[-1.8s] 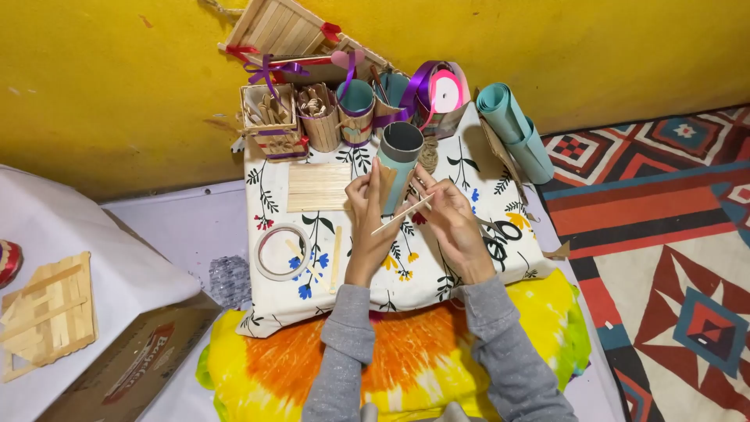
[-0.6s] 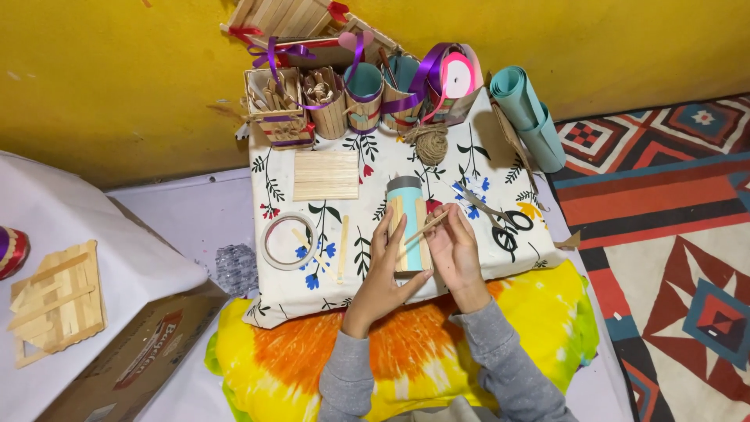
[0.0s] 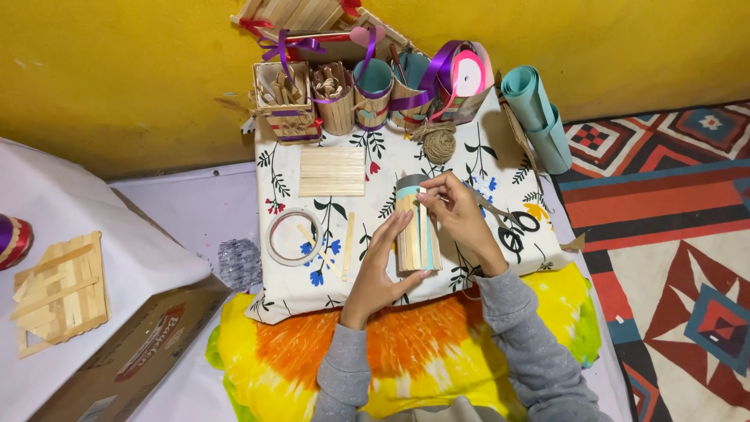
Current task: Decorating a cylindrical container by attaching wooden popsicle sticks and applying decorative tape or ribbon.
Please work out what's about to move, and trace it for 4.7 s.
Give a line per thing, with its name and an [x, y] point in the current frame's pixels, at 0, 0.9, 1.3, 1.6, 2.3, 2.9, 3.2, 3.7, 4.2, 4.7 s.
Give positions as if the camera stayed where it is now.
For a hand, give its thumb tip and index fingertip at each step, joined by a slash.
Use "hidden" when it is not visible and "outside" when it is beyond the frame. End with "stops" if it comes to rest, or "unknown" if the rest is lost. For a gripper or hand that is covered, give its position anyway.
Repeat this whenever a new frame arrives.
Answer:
teal cylinder container covered with sticks: [416, 224] [416, 222] [416, 222] [416, 222] [416, 222] [417, 222] [416, 223] [410, 238] [417, 248] [446, 163]
left hand: [428, 275]/[407, 211] [432, 272]/[405, 211] [432, 272]/[406, 213] [432, 272]/[407, 214] [431, 272]/[408, 215] [431, 272]/[401, 210] [413, 235]/[388, 217] [426, 228]/[396, 210] [436, 247]/[403, 218] [316, 270]/[314, 259]
right hand: [419, 197]/[421, 185] [417, 202]/[419, 191] [418, 202]/[419, 191] [417, 203]/[420, 189] [417, 203]/[419, 190] [416, 243]/[439, 216] [412, 244]/[429, 221] [405, 274]/[424, 222] [413, 283]/[414, 235] [417, 195]/[440, 151]

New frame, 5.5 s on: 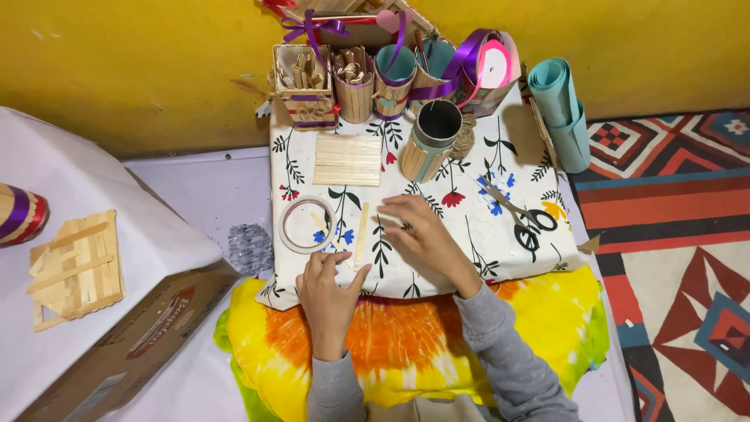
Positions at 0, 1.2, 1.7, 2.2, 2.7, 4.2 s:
wooden popsicle stick: [361, 234] [425, 223] [403, 225] [385, 223] [393, 234] [433, 218]
left hand: [370, 266]/[349, 259] [403, 229]/[399, 212] [402, 232]/[397, 217] [379, 220]/[372, 203] [380, 223]/[376, 202] [411, 232]/[405, 216]
right hand: [386, 231]/[377, 211] [442, 229]/[441, 215] [413, 232]/[406, 227] [387, 226]/[378, 221] [393, 225]/[383, 219] [448, 227]/[450, 212]

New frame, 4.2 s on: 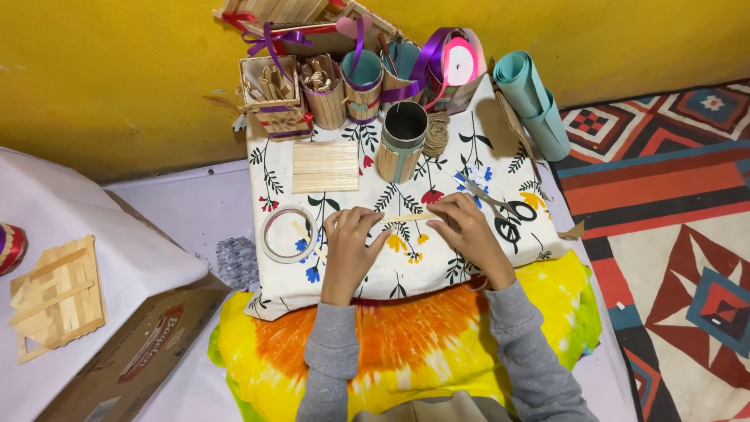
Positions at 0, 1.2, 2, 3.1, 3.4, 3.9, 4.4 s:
wooden popsicle stick: hidden [348, 233] [335, 249] stops
roll of white tape: [287, 234] [287, 234] [290, 231] [375, 246] stops
left hand: [390, 232]/[383, 217] [346, 237]/[343, 228] [316, 246]/[274, 206] [393, 269]/[371, 219] [389, 261]/[371, 215] [395, 271]/[371, 226] [393, 268]/[372, 220]
right hand: [427, 224]/[428, 209] [418, 217]/[414, 215] [417, 221]/[416, 200] [374, 290]/[373, 277] [377, 287]/[381, 281] [383, 286]/[383, 282] [465, 240]/[461, 217]

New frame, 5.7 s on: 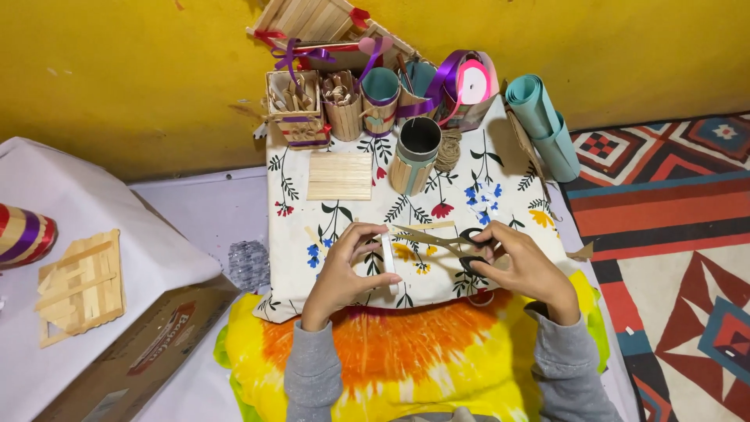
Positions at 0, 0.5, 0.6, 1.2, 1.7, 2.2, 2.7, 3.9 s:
roll of white tape: [386, 258] [394, 260] [394, 260] [375, 253] [305, 240] stops
black-handled scissors: [451, 245] [447, 243] [447, 242] [500, 217] [509, 216] stops
small piece of white tape: hidden hidden hidden hidden hidden [415, 262] [446, 229] hidden
left hand: [402, 283]/[386, 233] [407, 286]/[396, 235] [408, 286]/[397, 234] [400, 278]/[364, 208] [336, 252]/[295, 204] [409, 295]/[404, 260] [439, 291]/[402, 238] [425, 249]/[419, 232]
right hand: [476, 265]/[476, 242] [471, 257]/[471, 242] [474, 255]/[472, 242] [505, 250]/[523, 217] [510, 241]/[535, 221] [417, 268]/[418, 255] [449, 231]/[449, 231] [426, 221]/[427, 225]

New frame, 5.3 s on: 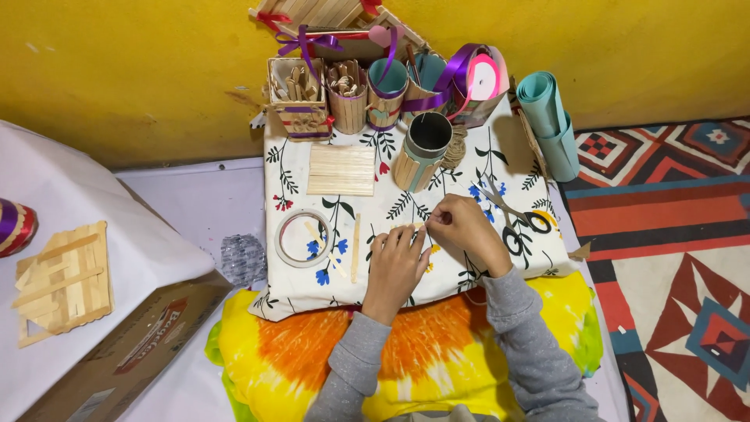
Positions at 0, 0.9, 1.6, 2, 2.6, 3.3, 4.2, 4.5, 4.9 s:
wooden popsicle stick: [423, 226] [422, 225] [421, 222] [422, 228] [421, 236] [417, 237] stops
left hand: [429, 249]/[426, 231] [424, 248]/[423, 232] [412, 233]/[387, 207] [427, 222]/[427, 222] [417, 221]/[426, 221] [412, 218]/[416, 208] stops
right hand: [429, 223]/[432, 225] [436, 220]/[439, 220] [430, 230]/[429, 226] [422, 239]/[417, 235] stops

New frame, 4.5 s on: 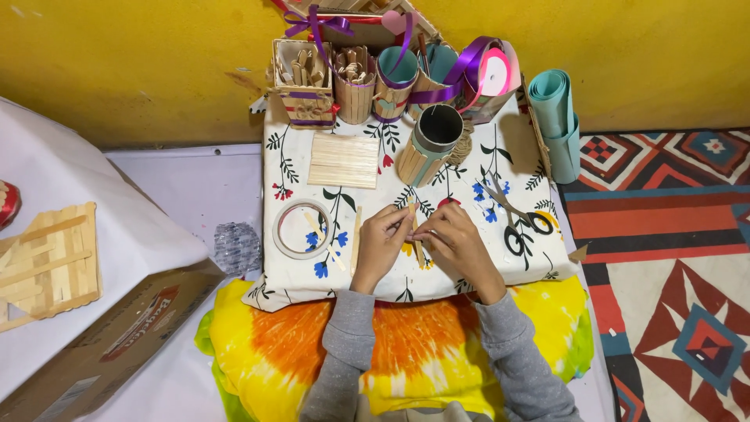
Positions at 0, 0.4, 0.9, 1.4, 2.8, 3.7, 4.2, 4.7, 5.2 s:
right hand: [416, 235]/[414, 234] [418, 234]/[417, 233] [419, 233]/[417, 232] [417, 235]/[416, 234] [413, 231]/[420, 214] [418, 229]/[426, 212] [417, 240]/[416, 234] stops

